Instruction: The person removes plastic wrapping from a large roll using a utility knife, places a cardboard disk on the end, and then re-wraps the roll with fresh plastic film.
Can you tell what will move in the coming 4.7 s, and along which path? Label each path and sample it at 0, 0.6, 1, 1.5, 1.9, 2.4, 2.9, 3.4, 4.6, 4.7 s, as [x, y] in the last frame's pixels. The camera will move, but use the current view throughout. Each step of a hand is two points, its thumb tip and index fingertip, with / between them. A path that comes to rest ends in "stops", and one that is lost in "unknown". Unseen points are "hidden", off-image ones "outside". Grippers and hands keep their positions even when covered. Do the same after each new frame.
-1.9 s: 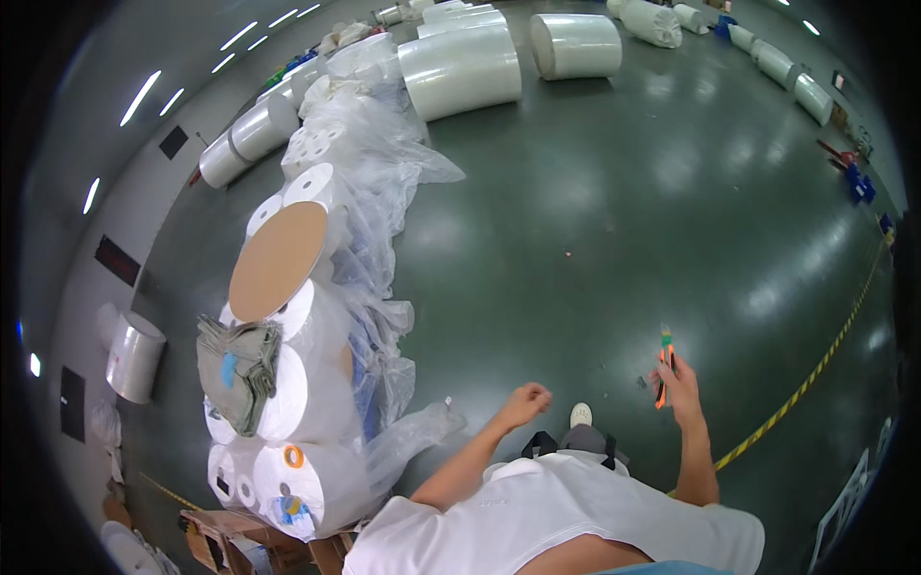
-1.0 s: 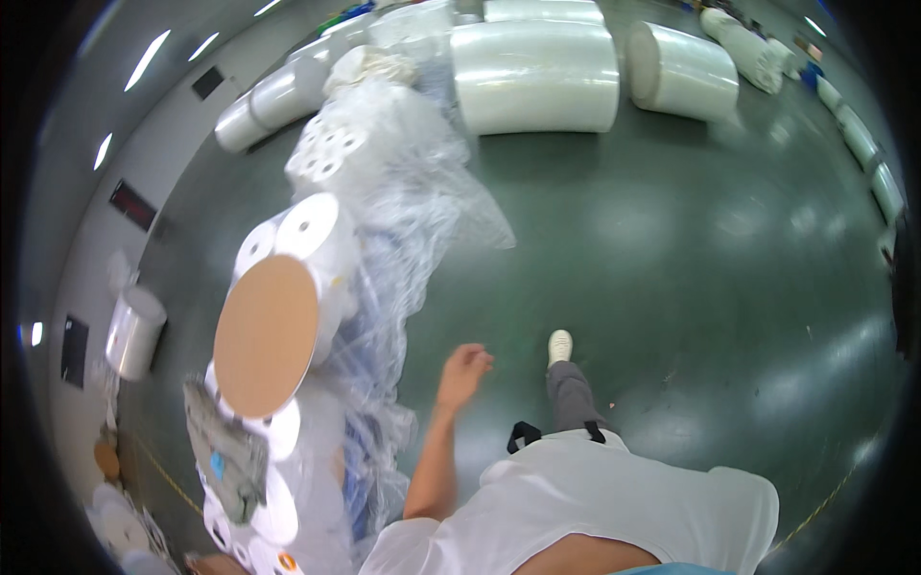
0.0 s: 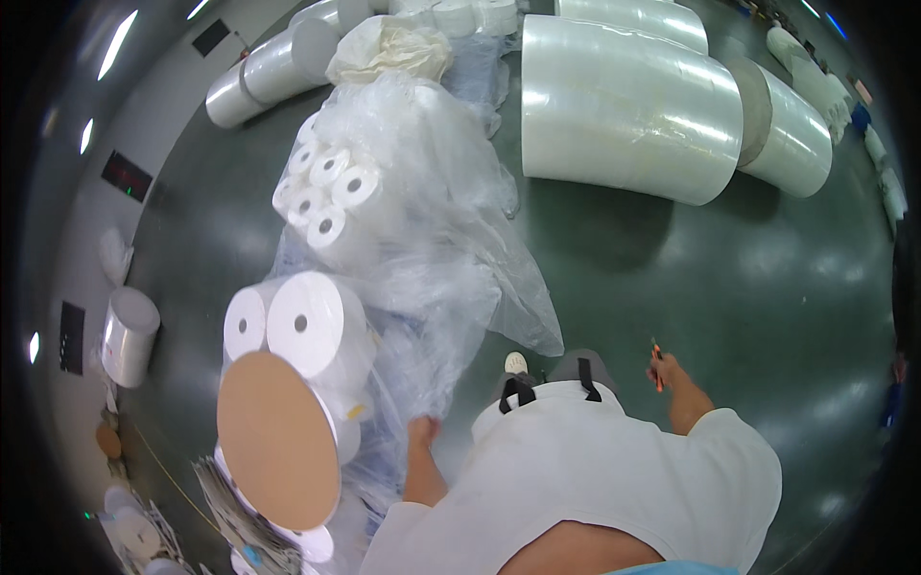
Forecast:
orange and green utility knife: [658, 364] [669, 338] [725, 309] [740, 277] [772, 291] [794, 150] [775, 104] [713, 43] [703, 53] [710, 59]
left hand: [430, 413]/[435, 414] [457, 236]/[459, 240] [535, 183]/[535, 185] [659, 111]/[658, 117] [717, 117]/[715, 127] [745, 118]/[744, 131] [754, 83]/[760, 96] [742, 81]/[745, 94] [741, 102]/[745, 117] [744, 115]/[749, 129]
right hand: [651, 363]/[651, 365] [663, 332]/[662, 335] [716, 298]/[716, 305] [737, 265]/[737, 277] [769, 283]/[766, 291] [792, 152]/[794, 156] [771, 103]/[774, 107] [714, 46]/[716, 47] [704, 56]/[701, 50] [710, 61]/[706, 55]

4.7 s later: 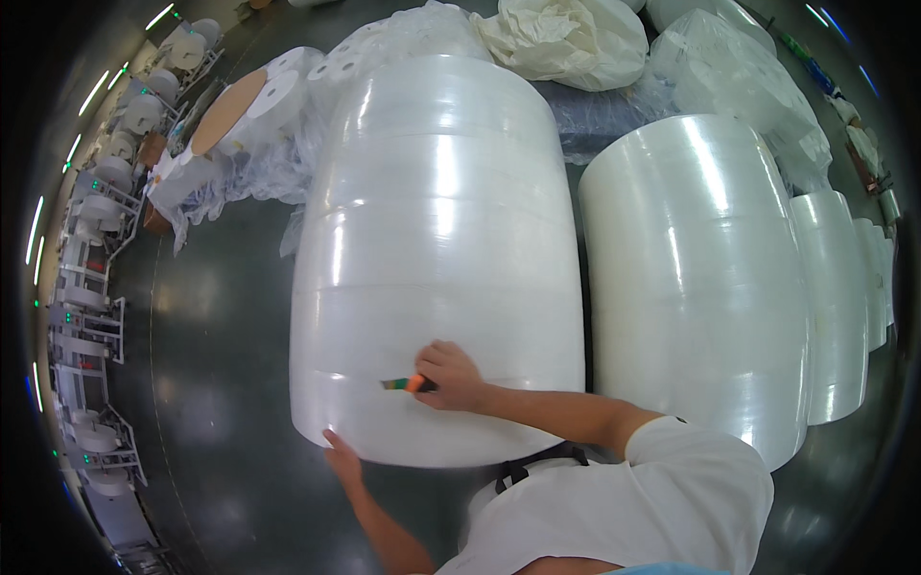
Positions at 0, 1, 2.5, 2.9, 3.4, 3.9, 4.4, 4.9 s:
orange and green utility knife: [414, 384] [463, 212] [256, 191] [233, 192] [184, 189] [182, 213] [156, 221] [150, 225]
large plastic-wrapped white roll: [437, 270] [354, 268] [274, 267] [260, 261] [249, 266] [225, 272] [214, 273] [211, 276]
left hand: [327, 427]/[345, 447] [323, 459]/[352, 452] [263, 365]/[244, 405] [231, 362]/[204, 393] [175, 303]/[160, 317] [181, 341]/[181, 358] [168, 363]/[175, 383] [167, 360]/[169, 382]
right hand: [421, 389]/[426, 376] [452, 221]/[458, 215] [255, 197]/[251, 189] [235, 194]/[232, 187] [184, 197]/[183, 192] [184, 215]/[182, 210] [158, 223]/[160, 218] [152, 228]/[152, 223]

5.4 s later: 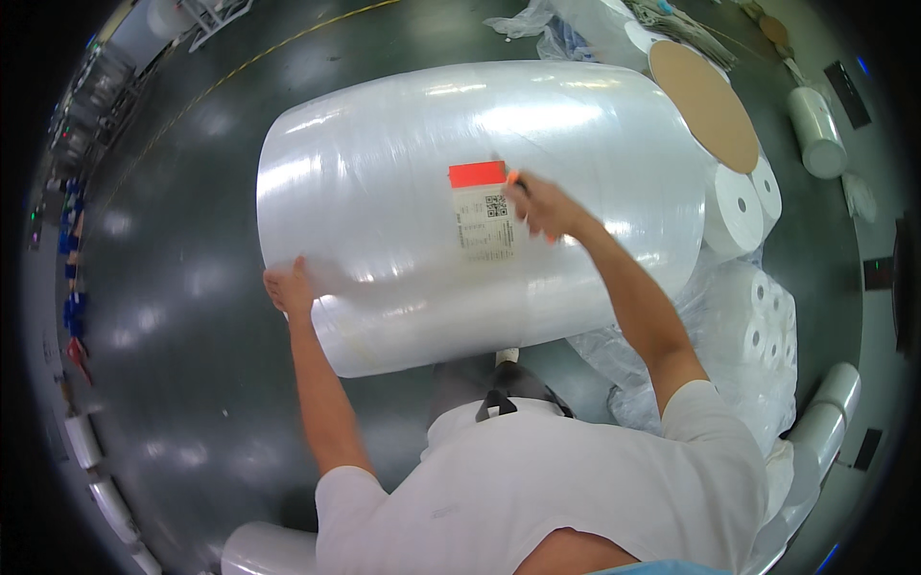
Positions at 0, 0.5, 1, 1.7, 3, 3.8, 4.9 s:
orange and green utility knife: [524, 193] [478, 213] [484, 289] [489, 188] [538, 288] [527, 279] [538, 305]
large plastic-wrapped white roll: [478, 213] [465, 214] [461, 211] [470, 208] [483, 212] [484, 217] [537, 219]
white paper label with red tape: [482, 210] [482, 210] [482, 210] [482, 210] [482, 210] [482, 210] [467, 189]
left hand: [301, 255]/[264, 271] [313, 252]/[273, 270] [315, 254]/[274, 269] [309, 254]/[270, 269] [306, 254]/[267, 271] [302, 252]/[263, 268] [508, 252]/[514, 252]
right hand: [510, 184]/[515, 186] [480, 217]/[468, 195] [485, 305]/[482, 272] [499, 205]/[469, 196] [537, 289]/[528, 272] [533, 298]/[514, 281] [538, 294]/[526, 276]

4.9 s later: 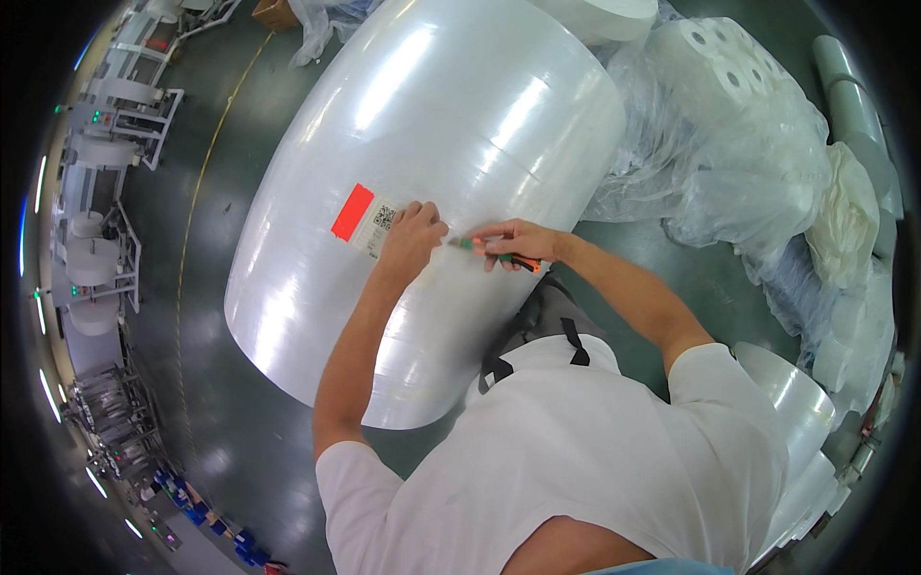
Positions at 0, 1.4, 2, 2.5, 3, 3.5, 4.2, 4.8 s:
orange and green utility knife: [498, 253] [429, 187] [409, 177] [513, 64] [509, 62] [406, 18] outside outside
large plastic-wrapped white roll: [429, 194] [381, 233] [393, 197] [412, 161] [401, 156] [369, 154] [342, 118] [292, 117]
white paper label with red tape: [370, 223] [353, 414] [415, 420] [424, 416] [423, 412] [382, 406] [369, 366] [307, 291]
left hand: [435, 239]/[439, 235] [356, 420]/[363, 417] [361, 418]/[359, 424] [367, 406]/[379, 412] [366, 436]/[389, 428] [326, 404]/[339, 408] [302, 380]/[321, 389] [246, 306]/[284, 308]
right hand: [488, 247]/[469, 240] [417, 200]/[422, 185] [406, 187]/[411, 175] [515, 63]/[521, 56] [500, 67]/[503, 56] [405, 22]/[413, 15] outside [317, 8]/[331, 2]

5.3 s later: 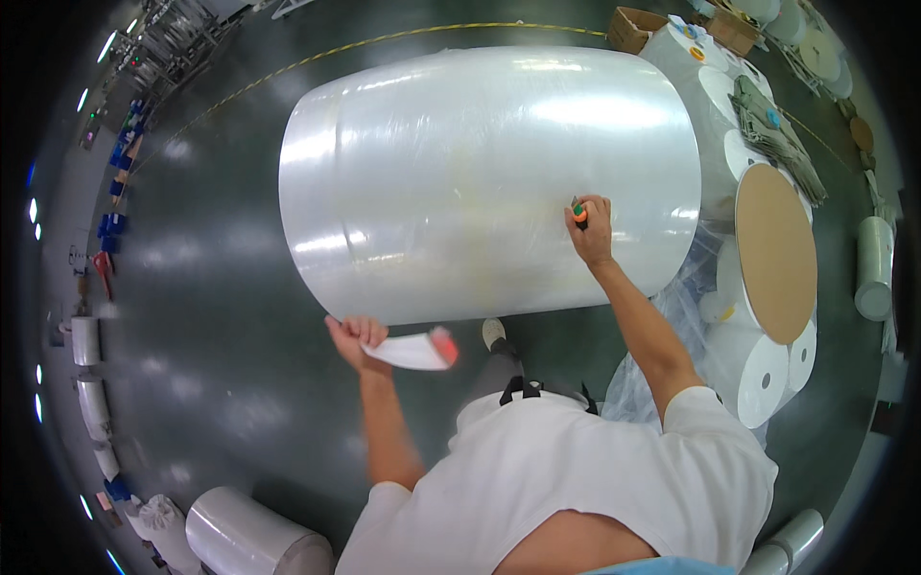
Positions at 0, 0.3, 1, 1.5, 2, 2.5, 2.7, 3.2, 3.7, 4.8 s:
orange and green utility knife: [580, 216] [549, 131] [460, 118] [413, 84] [410, 15] outside outside outside outside outside
large plastic-wrapped white roll: [489, 187] [486, 158] [479, 88] [465, 54] [471, 36] [471, 16] [455, 10] [443, 0] outside outside
white paper label with red tape: [414, 351] [418, 280] [423, 169] [384, 102] [363, 64] [331, 49] [311, 47] [295, 20] outside outside
left hand: [327, 312]/[355, 333] [339, 233]/[366, 257] [345, 143]/[373, 156] [352, 77]/[361, 88] [355, 61]/[356, 65] [323, 45]/[321, 52] [305, 43]/[304, 49] [289, 19]/[290, 23] outside outside
right hand: [568, 209]/[581, 211] [542, 130]/[553, 129] [454, 120]/[461, 122] [397, 91]/[405, 94] [408, 15]/[417, 12] outside outside outside outside outside

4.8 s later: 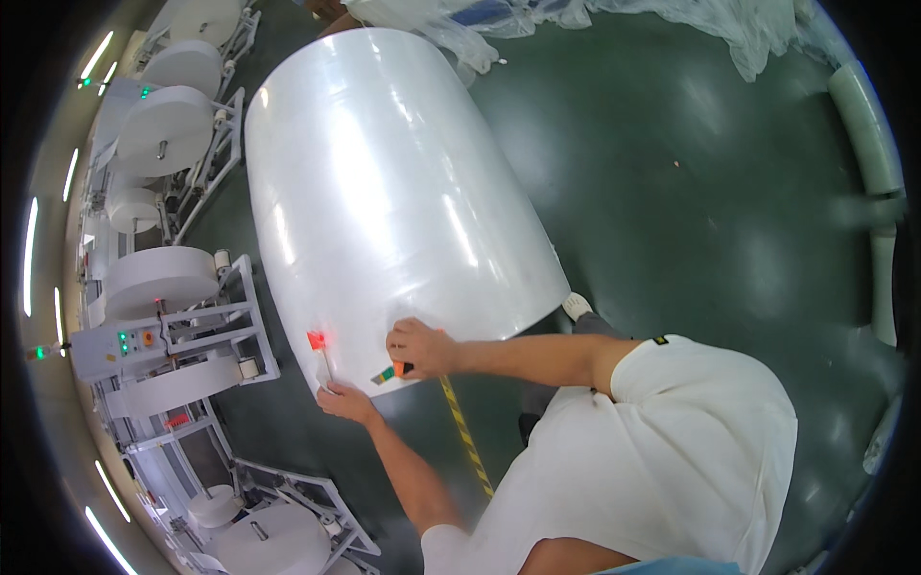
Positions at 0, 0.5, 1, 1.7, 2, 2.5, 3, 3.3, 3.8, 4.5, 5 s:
orange and green utility knife: [396, 371] [484, 253] [429, 268] [399, 227] [374, 210] [474, 406] [435, 389] [471, 404] [443, 296] [423, 276] [385, 155]
large plastic-wrapped white roll: [391, 208] [355, 222] [356, 228] [362, 234] stops
white paper label with red tape: [322, 359] [299, 356] [276, 369] [325, 384] [339, 407] [334, 422] [380, 388] [310, 383] [377, 392] [327, 381] [452, 262]
left hand: [327, 382]/[322, 385] [307, 379]/[305, 382] [281, 389]/[280, 393] [300, 393]/[306, 382] [311, 406]/[320, 397] [337, 383]/[337, 379] [399, 353]/[409, 348] [310, 343]/[310, 346] [372, 351]/[340, 331] [288, 358]/[290, 369] [413, 247]/[387, 265]
right hand: [403, 375]/[399, 360] [475, 255]/[484, 253] [421, 271]/[433, 271] [388, 230]/[380, 217] [365, 208]/[359, 208] [460, 399]/[449, 389] [436, 395]/[431, 378] [464, 404]/[460, 387] [440, 301]/[431, 282] [423, 286]/[411, 275] [400, 148]/[381, 164]

